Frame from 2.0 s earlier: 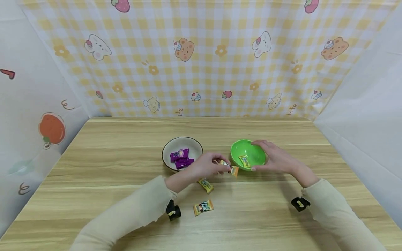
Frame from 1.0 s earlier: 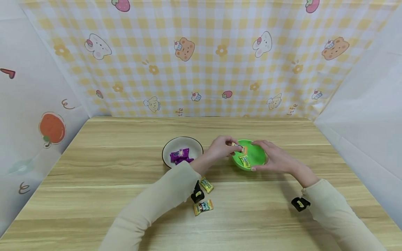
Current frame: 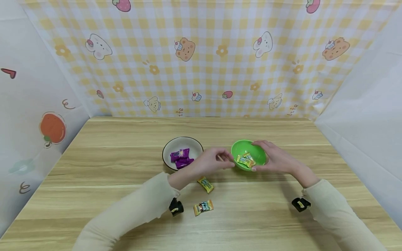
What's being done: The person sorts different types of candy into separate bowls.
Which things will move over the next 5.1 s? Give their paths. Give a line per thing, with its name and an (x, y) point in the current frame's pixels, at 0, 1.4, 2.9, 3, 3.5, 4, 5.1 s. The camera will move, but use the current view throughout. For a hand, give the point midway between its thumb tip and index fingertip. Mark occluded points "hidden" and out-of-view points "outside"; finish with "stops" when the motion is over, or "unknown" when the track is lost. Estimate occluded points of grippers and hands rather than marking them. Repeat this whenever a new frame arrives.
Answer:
yellow-orange candy with dark label: (203, 207) (204, 207) (215, 190) (217, 186) (227, 170) (238, 155) (246, 159)
left hand: (232, 165) (202, 209) (213, 193) (215, 189) (225, 171) (237, 155) (240, 156)

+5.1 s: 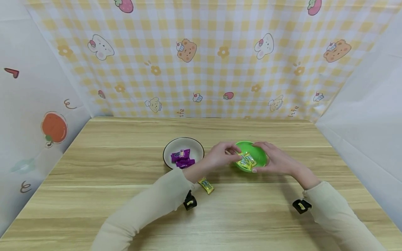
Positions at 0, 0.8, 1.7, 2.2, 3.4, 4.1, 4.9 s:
yellow wrapped candy: (206, 185) (206, 185) (210, 189) (210, 190) (218, 185) (227, 163) (238, 150)
left hand: (241, 157) (212, 182) (212, 190) (211, 191) (219, 190) (228, 167) (239, 153)

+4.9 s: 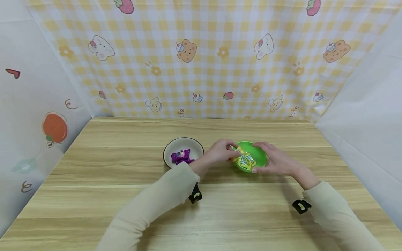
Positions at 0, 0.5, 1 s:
yellow wrapped candy: (237, 150) (240, 149) (245, 158)

